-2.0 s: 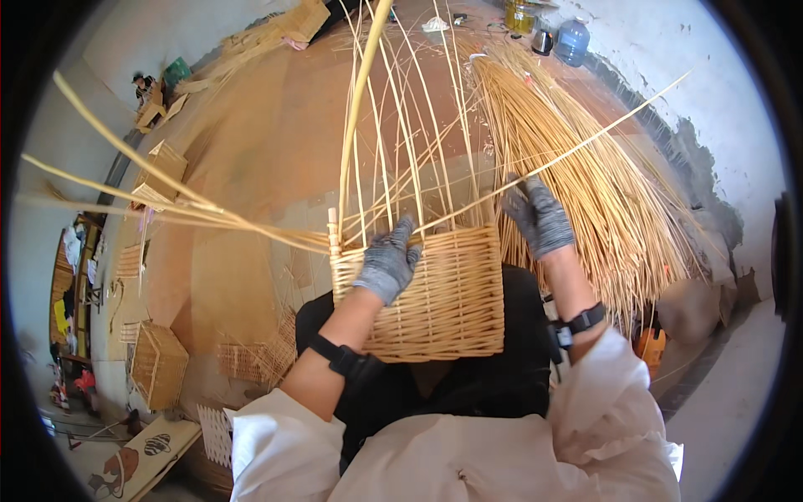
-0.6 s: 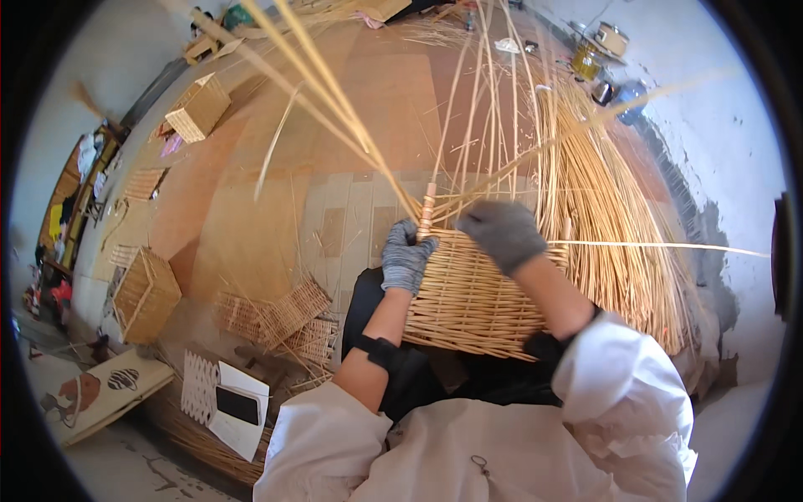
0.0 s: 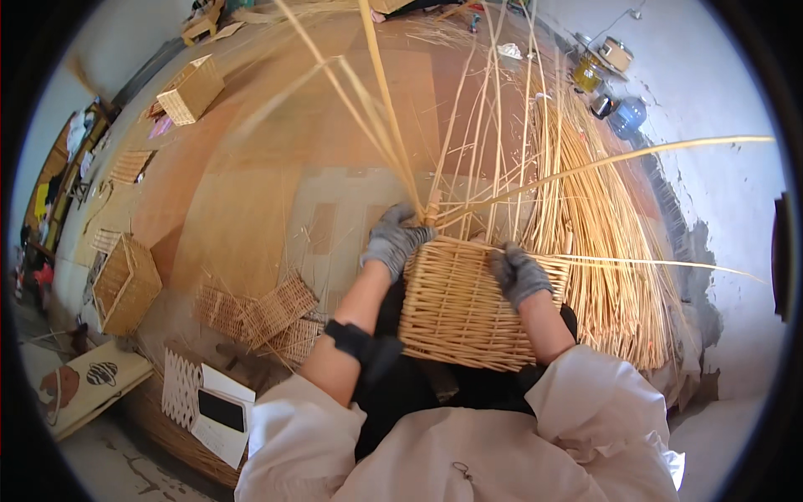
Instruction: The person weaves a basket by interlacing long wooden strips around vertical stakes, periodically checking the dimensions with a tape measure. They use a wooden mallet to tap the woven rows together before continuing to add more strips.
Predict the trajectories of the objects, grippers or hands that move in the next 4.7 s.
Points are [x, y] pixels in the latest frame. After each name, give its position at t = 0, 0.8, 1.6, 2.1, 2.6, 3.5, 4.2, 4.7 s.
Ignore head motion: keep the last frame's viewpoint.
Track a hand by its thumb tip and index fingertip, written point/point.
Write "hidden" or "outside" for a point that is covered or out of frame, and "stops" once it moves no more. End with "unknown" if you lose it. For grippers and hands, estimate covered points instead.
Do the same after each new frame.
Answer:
woven wicker basket: [474, 304] [465, 306] [482, 302] [483, 305] [475, 304] [508, 296] [483, 287] [469, 299]
long wicker weaving strip: [609, 161] [588, 188] [528, 74] [528, 74] [528, 74] [580, 133] [684, 276] hidden
left hand: [430, 234]/[422, 218] [440, 234]/[429, 226] [463, 224]/[454, 221] [483, 245]/[468, 246] [493, 235]/[467, 237] [523, 224]/[510, 205] [538, 287]/[528, 249] [427, 244]/[413, 230]
right hand: [507, 244]/[501, 247] [506, 158]/[499, 157] [536, 225]/[534, 227] [523, 203]/[528, 199] [575, 212]/[566, 195] [555, 231]/[560, 218] [573, 246]/[573, 244] [465, 216]/[468, 211]

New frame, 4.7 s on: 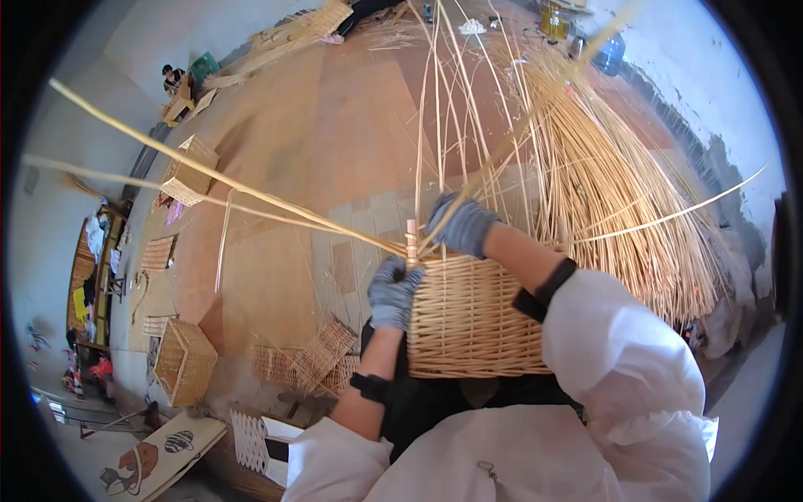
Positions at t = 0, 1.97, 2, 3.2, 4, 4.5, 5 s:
long wicker weaving strip: [533, 113] [448, 90] [452, 90] [590, 126] hidden hidden hidden
left hand: [419, 273]/[404, 262] [445, 243]/[426, 246] [445, 244]/[426, 248] [530, 250]/[494, 255] [430, 262]/[417, 248] [433, 252]/[424, 238] [431, 253]/[421, 244]
right hand: [442, 240]/[446, 231] [441, 156]/[449, 153] [450, 160]/[455, 159] [599, 234]/[597, 239] [404, 253]/[412, 248] [518, 233]/[514, 236] [468, 175]/[474, 168]

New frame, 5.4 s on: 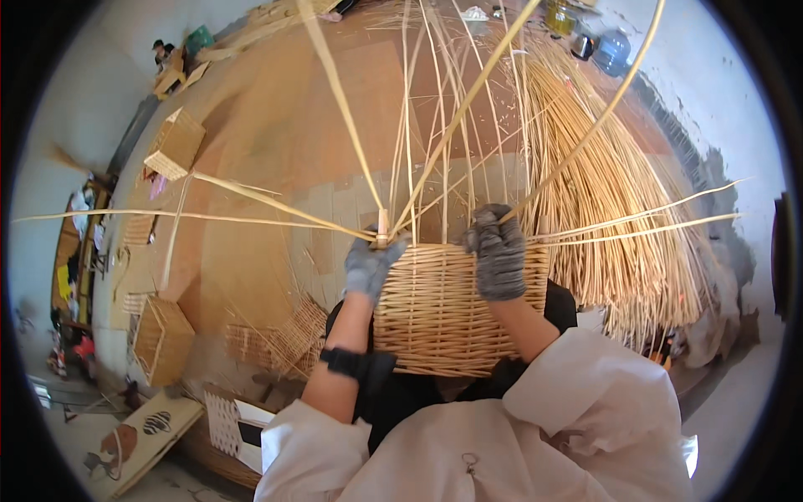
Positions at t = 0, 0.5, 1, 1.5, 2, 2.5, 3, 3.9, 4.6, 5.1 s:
woven wicker basket: [452, 307] [458, 306] [473, 290] [453, 306] [451, 306] [454, 302] [459, 307] [463, 309] [448, 303] [460, 303]
left hand: [398, 245]/[378, 229] [434, 233]/[428, 241] [446, 286]/[438, 279] [435, 275]/[430, 264] [439, 230]/[426, 237] [529, 273]/[508, 220] [544, 235]/[530, 226] [472, 218]/[474, 226] [380, 245]/[368, 231] [403, 248]/[392, 229]
right hand: [485, 212]/[478, 210] [470, 246]/[470, 243] [465, 328]/[456, 320] [501, 259]/[493, 263] [515, 195]/[530, 170] [569, 187]/[570, 190] [584, 222]/[582, 226] [526, 228]/[519, 227] [408, 224]/[419, 204] [509, 226]/[510, 222]

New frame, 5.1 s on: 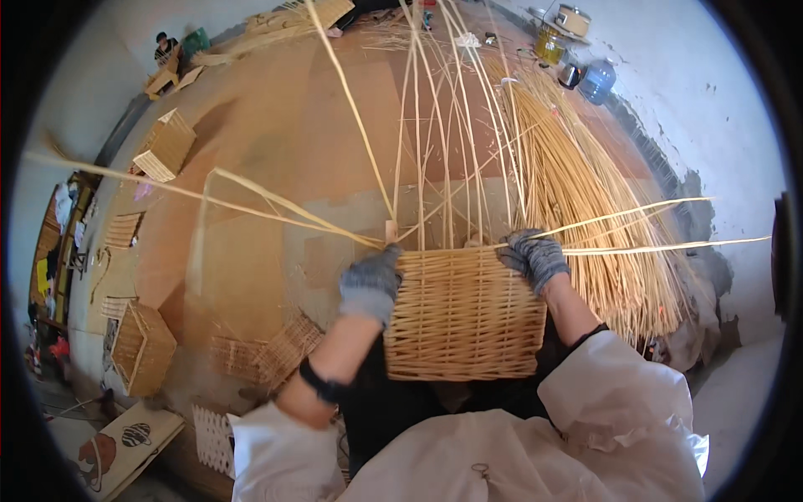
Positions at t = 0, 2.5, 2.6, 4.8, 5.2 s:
left hand: [414, 261]/[401, 243] [384, 252]/[372, 241] [391, 248]/[389, 236] [469, 240]/[443, 246] [456, 249]/[429, 240]
right hand: [509, 243]/[509, 240] [456, 239]/[452, 240] [474, 242]/[472, 238] [517, 234]/[512, 224] [519, 159]/[527, 125]

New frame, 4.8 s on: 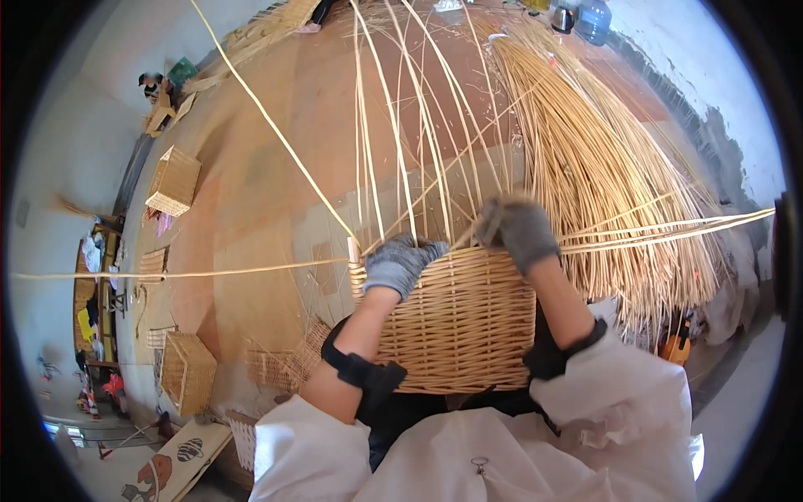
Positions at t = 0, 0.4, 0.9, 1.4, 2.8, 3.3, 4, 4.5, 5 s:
woven wicker basket: [449, 320] [451, 319] [510, 321] [479, 317] [452, 331] [453, 318] [454, 318] [451, 322] [457, 310]
purple-handled cutting pliers: hidden hidden hidden hidden [629, 355] [512, 284] [585, 317] hidden hidden
left hand: [443, 245]/[422, 251] [433, 254]/[410, 245] [465, 237]/[447, 210] [457, 288]/[446, 257] [587, 409]/[579, 399] [443, 258]/[437, 248] [445, 277]/[434, 262] [373, 313]/[354, 297] [260, 352]/[289, 349]
right hand: [502, 227]/[496, 215] [470, 149]/[477, 100] [602, 382]/[598, 383] [549, 397]/[549, 400] [641, 358]/[629, 343] [524, 278]/[513, 296] [570, 327]/[567, 320] [565, 341]/[563, 339] [647, 299]/[644, 302]

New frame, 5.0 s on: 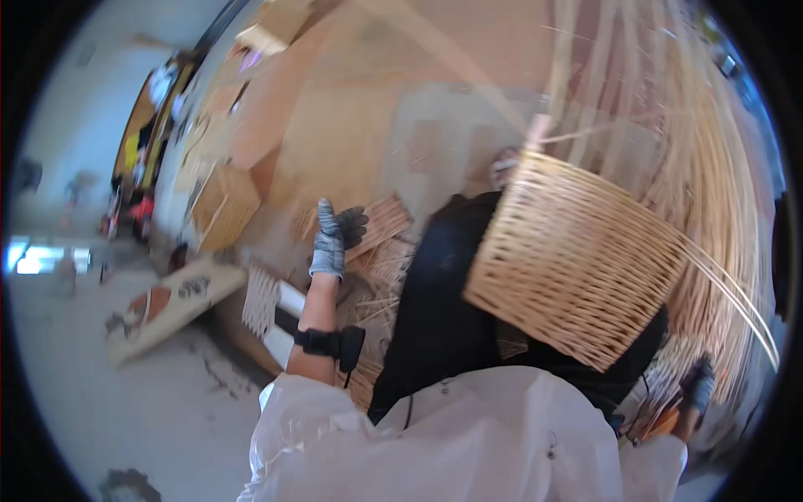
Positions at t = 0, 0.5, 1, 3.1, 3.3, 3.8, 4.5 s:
woven wicker basket: [577, 261] [577, 261] [577, 261] [559, 260] [563, 261] [539, 255] [556, 260]
left hand: [328, 200]/[361, 210] [410, 312]/[406, 308] [329, 228]/[326, 217] [659, 257]/[655, 209] [535, 160]/[514, 142] [523, 171]/[510, 158] [561, 164]/[548, 155]
right hand: [696, 358]/[693, 358] [688, 312]/[678, 328] [680, 318]/[671, 326] [685, 264]/[693, 248] [668, 187]/[669, 173] [558, 79]/[556, 81] [644, 188]/[641, 185]

